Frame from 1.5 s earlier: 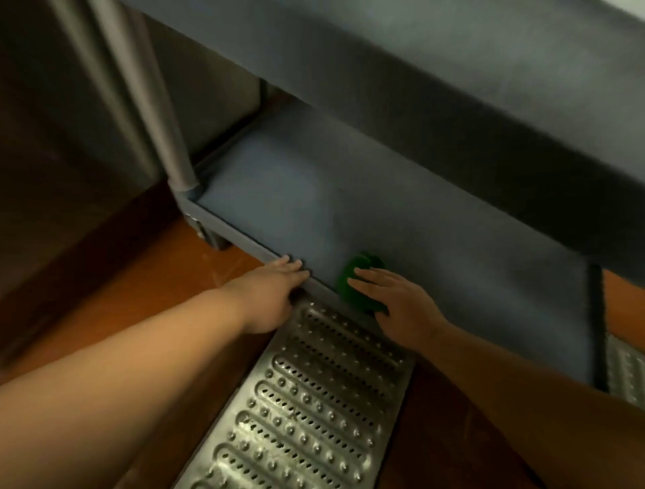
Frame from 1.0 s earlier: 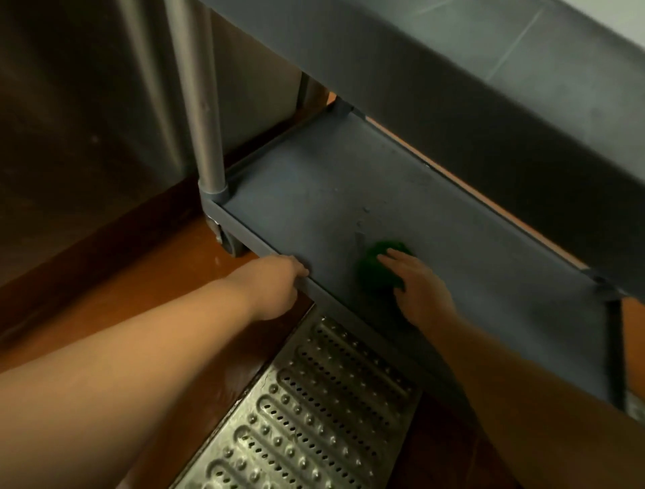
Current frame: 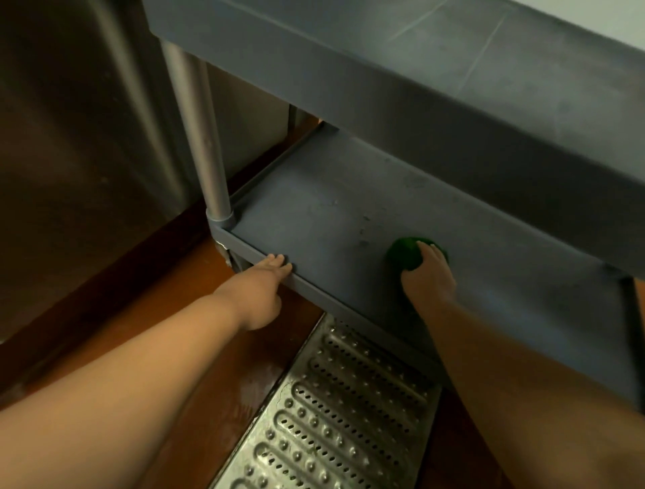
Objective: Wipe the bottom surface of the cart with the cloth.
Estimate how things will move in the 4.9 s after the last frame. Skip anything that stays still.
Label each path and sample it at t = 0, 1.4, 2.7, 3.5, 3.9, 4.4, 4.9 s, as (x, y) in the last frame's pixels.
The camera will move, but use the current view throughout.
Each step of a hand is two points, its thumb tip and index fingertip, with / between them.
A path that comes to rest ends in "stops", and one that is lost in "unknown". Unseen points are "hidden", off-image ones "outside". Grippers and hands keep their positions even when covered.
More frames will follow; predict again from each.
green cloth: (413, 256) (249, 217) (417, 249) (364, 283) (337, 259) (264, 210) (441, 271)
left hand: (271, 294)/(289, 256) (236, 280)/(258, 235) (250, 278)/(269, 242) (349, 251)/(372, 260) (331, 253)/(337, 246) (243, 262)/(258, 238) (267, 267)/(260, 244)
right hand: (409, 272)/(421, 241) (258, 238)/(242, 209) (417, 261)/(414, 239) (386, 263)/(361, 262) (322, 295)/(341, 230) (270, 229)/(260, 195) (444, 291)/(449, 260)

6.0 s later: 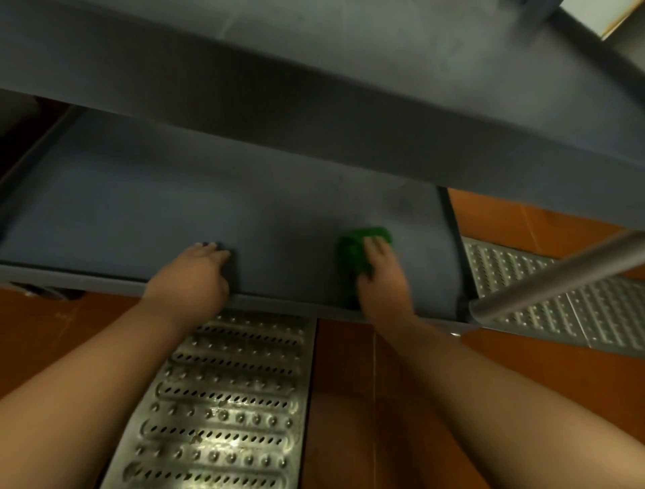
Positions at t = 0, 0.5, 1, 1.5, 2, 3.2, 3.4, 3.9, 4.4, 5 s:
green cloth: (361, 252) (332, 222) (332, 236) (437, 266) (245, 224) (218, 219) (217, 214) hidden hidden hidden
left hand: (218, 277)/(222, 248) (242, 282)/(205, 255) (261, 272)/(252, 241) (267, 280)/(253, 249) (243, 264)/(210, 233) (227, 265)/(199, 240) (169, 260)/(145, 221) unknown
right hand: (367, 273)/(371, 235) (345, 237)/(341, 208) (345, 264)/(343, 224) (443, 294)/(447, 265) (268, 241)/(251, 213) (234, 232)/(226, 204) (233, 229)/(223, 193) unknown

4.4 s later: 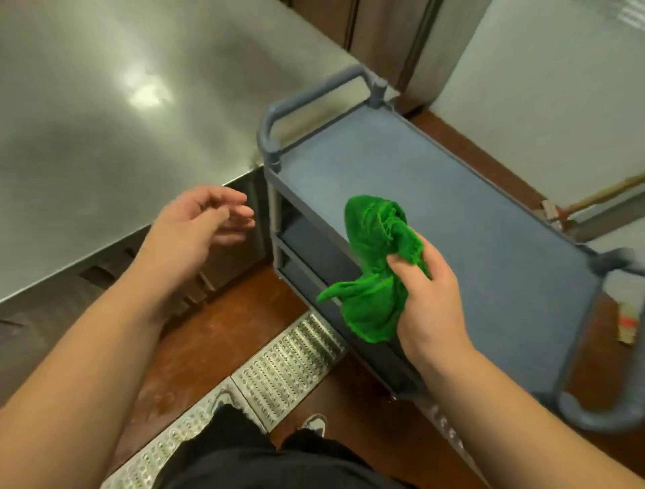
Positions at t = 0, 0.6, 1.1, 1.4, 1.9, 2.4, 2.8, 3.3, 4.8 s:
green cloth: (377, 267) (636, 355) outside outside outside outside outside outside (488, 156)
left hand: (224, 211)/(246, 203) (430, 173)/(465, 167) outside outside outside outside outside outside (538, 193)/(532, 188)
right hand: (385, 259)/(388, 232) outside outside outside outside outside outside outside (487, 155)/(482, 162)

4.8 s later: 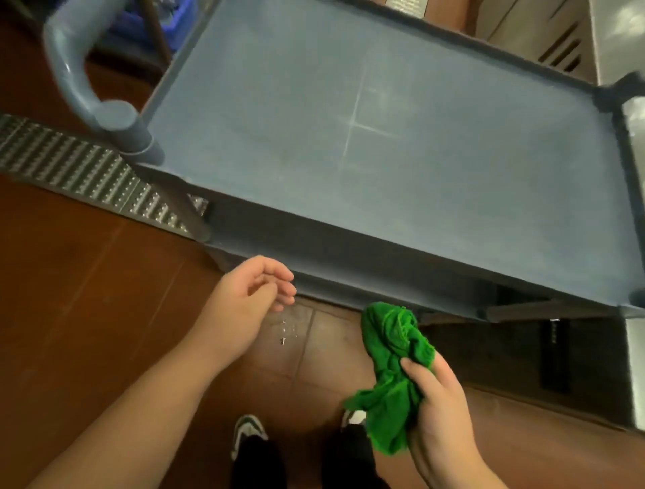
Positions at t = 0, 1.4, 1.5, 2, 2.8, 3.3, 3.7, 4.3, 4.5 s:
green cloth: (394, 373) (407, 298) (407, 300) (403, 300) (380, 287) (361, 284) (400, 268) (404, 260) (420, 256)
left hand: (270, 287)/(291, 281) (330, 298)/(336, 289) (330, 295)/(335, 286) (329, 300)/(325, 299) (331, 299)/(324, 300) (332, 300)/(326, 300) (334, 298)/(329, 299) (364, 290)/(365, 275) (364, 290)/(365, 275)
right hand: (401, 366)/(399, 338) (413, 296)/(414, 287) (412, 302)/(416, 290) (400, 305)/(409, 293) (385, 297)/(384, 284) (368, 296)/(362, 280) (403, 278)/(409, 263) (408, 270)/(408, 255) (420, 264)/(427, 252)

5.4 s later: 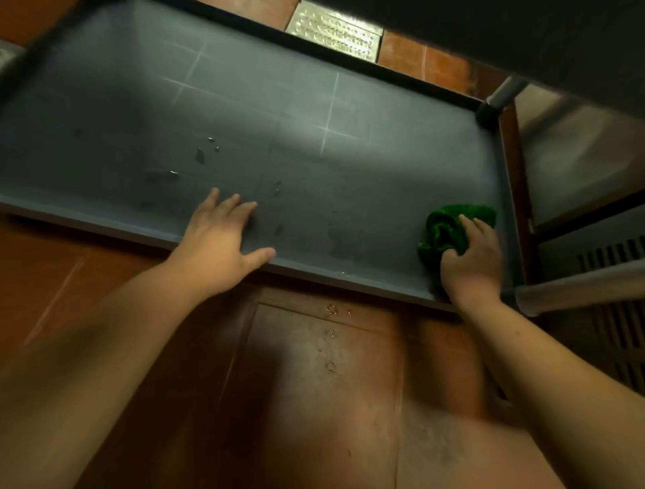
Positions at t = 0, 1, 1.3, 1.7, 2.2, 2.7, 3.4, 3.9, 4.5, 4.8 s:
green cloth: (450, 237) (312, 221) (338, 196) (270, 212) (324, 151) (265, 131) (120, 209) (120, 204) (203, 116) (101, 208)
left hand: (274, 247)/(253, 198) (281, 253)/(243, 190) (281, 255)/(230, 185) (282, 257)/(220, 179) (214, 239)/(121, 176) (176, 242)/(67, 180) (154, 244)/(55, 187) (73, 199)/(34, 159) (85, 220)/outside (49, 223)/outside
right hand: (451, 252)/(463, 218) (329, 253)/(311, 213) (364, 219)/(343, 188) (290, 242)/(265, 210) (328, 171)/(324, 141) (286, 155)/(268, 125) (130, 256)/(130, 228) (131, 248)/(107, 198) (212, 132)/(197, 104) (129, 231)/(96, 215)

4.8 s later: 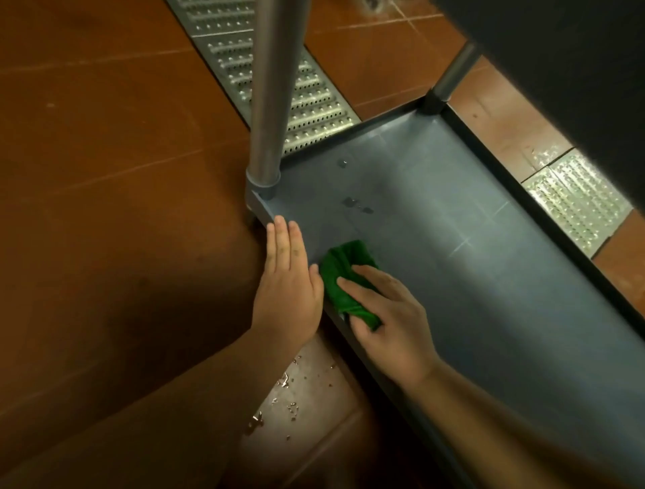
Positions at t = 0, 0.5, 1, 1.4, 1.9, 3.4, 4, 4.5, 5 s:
green cloth: (350, 278) (345, 277) (342, 248) (369, 209) (386, 181) (294, 203) (378, 144) (306, 198) (366, 297)
left hand: (313, 264)/(290, 225) (289, 228)/(277, 234) (296, 223)/(279, 228) (294, 222)/(278, 226) (300, 230)/(251, 192) (299, 231)/(243, 176) (298, 227)/(239, 173) (299, 228)/(241, 180) (295, 223)/(246, 183)
right hand: (354, 309)/(343, 281) (334, 306)/(340, 276) (345, 274)/(339, 244) (367, 231)/(365, 204) (383, 194)/(389, 166) (294, 217)/(283, 193) (371, 133)/(381, 113) (304, 205)/(295, 176) (367, 329)/(362, 297)

